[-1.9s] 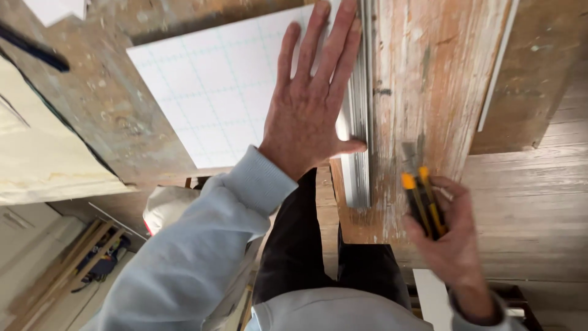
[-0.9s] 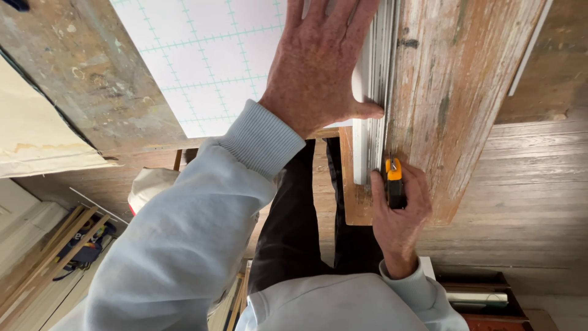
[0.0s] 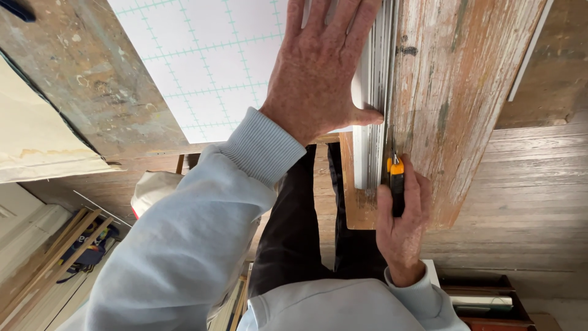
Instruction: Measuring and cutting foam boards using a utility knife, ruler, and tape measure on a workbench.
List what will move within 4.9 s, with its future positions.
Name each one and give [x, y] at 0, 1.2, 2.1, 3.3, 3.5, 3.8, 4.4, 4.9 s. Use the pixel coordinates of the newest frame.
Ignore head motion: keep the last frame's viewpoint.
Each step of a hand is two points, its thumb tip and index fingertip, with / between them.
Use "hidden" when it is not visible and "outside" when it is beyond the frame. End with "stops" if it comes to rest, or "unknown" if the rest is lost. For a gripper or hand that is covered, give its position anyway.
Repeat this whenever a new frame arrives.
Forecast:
yellow and black utility knife: [397, 182] [392, 183] [399, 24] [382, 177] [383, 177] [384, 177] [383, 174] [381, 173]
right hand: [382, 185]/[407, 157] [382, 189]/[401, 160] [387, 38]/outside [376, 187]/[395, 155] [377, 186]/[395, 152] [379, 182]/[396, 151] [377, 181]/[393, 150] [374, 181]/[390, 149]

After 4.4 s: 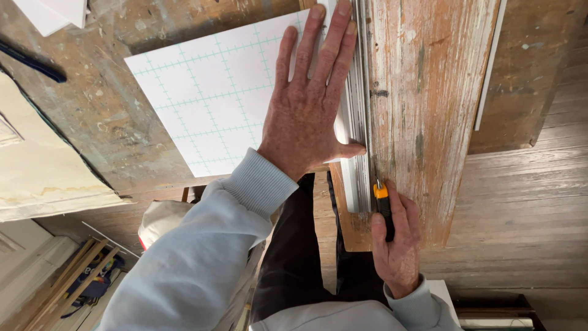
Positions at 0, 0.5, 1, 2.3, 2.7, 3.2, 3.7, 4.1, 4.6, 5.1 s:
yellow and black utility knife: [384, 207] [381, 206] [393, 204] [365, 73] [364, 78] [364, 104] [364, 153] [365, 188] [383, 137] [360, 67]
left hand: [368, 158]/[347, 29] [366, 157]/[344, 31] [364, 150]/[345, 31] [354, 142]/[350, 32] [356, 144]/[351, 31] [353, 150]/[350, 34] [354, 150]/[348, 33] [353, 150]/[348, 32] [356, 151]/[350, 36] [353, 146]/[350, 35]
right hand: [379, 214]/[392, 184] [376, 214]/[389, 183] [384, 212]/[402, 179] [366, 106]/[377, 49] [367, 108]/[375, 54] [366, 130]/[376, 83] [364, 175]/[373, 136] [364, 208]/[373, 175] [379, 161]/[394, 117] [366, 100]/[375, 42]

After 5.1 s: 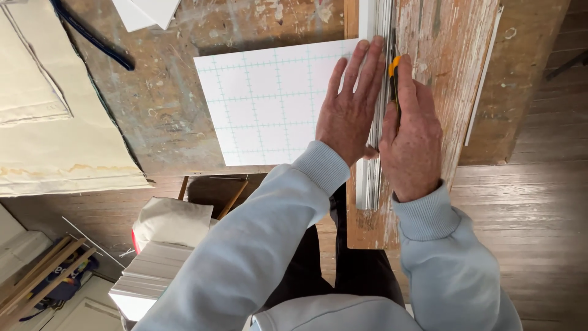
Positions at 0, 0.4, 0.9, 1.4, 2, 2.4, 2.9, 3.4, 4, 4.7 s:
yellow and black utility knife: [393, 77] [391, 88] [387, 150] [387, 212] [399, 82] [392, 85] [387, 132] [384, 198] [394, 88] [387, 128]
right hand: [394, 106]/[409, 57] [393, 116]/[405, 72] [386, 172]/[396, 134] [386, 229]/[395, 196] [398, 105]/[415, 58] [393, 110]/[406, 63] [385, 155]/[397, 116] [385, 218]/[394, 184] [393, 113]/[410, 68] [384, 151]/[398, 112]

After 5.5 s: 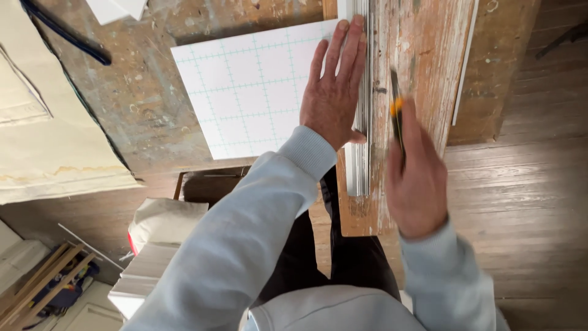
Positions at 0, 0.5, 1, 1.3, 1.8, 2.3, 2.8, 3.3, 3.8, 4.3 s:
yellow and black utility knife: [397, 121] [377, 59] [373, 160] [394, 191] [377, 44] [377, 200] [390, 46] [368, 157] [382, 134] [380, 137]
right hand: [394, 145]/[410, 102] [375, 83]/[387, 34] [374, 182]/[383, 144] [391, 205]/[402, 170] [375, 71]/[388, 19] [380, 216]/[387, 178] [388, 74]/[406, 21] [369, 179]/[380, 140] [379, 155]/[392, 116] [377, 158]/[391, 118]

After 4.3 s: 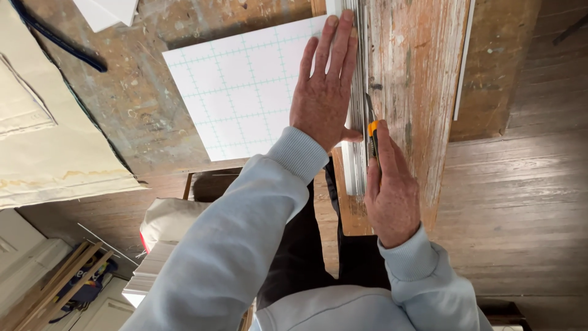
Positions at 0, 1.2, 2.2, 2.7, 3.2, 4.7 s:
yellow and black utility knife: [374, 141] [369, 159] [448, 140] [378, 175] [404, 179] [110, 305]
small gridded foam board: [265, 88] [265, 88] [265, 88] [265, 88] [275, 96] [81, 327]
thin white foam offcut strip: hidden [366, 82] [440, 64] [480, 55] stops
left hand: [363, 138]/[349, 30] [361, 136]/[350, 26] [364, 143]/[346, 33] [321, 66]/[310, 6] [263, 48]/[262, 33] outside
right hand: [371, 161]/[384, 122] [370, 179]/[379, 142] [442, 153]/[463, 118] [352, 181]/[390, 159] [374, 180]/[414, 162] [116, 318]/[107, 306]

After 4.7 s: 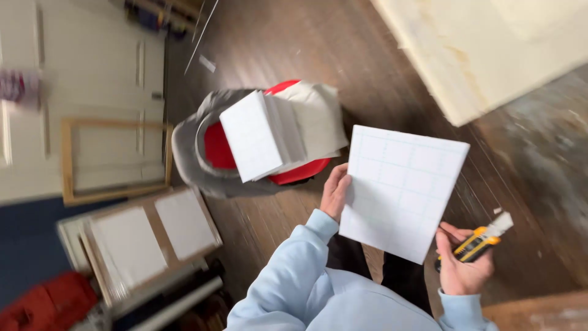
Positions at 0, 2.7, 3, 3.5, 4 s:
yellow and black utility knife: [476, 244] outside outside outside outside
left hand: [349, 178]/[352, 168] outside outside outside outside
right hand: [438, 234]/[456, 231] outside outside outside outside

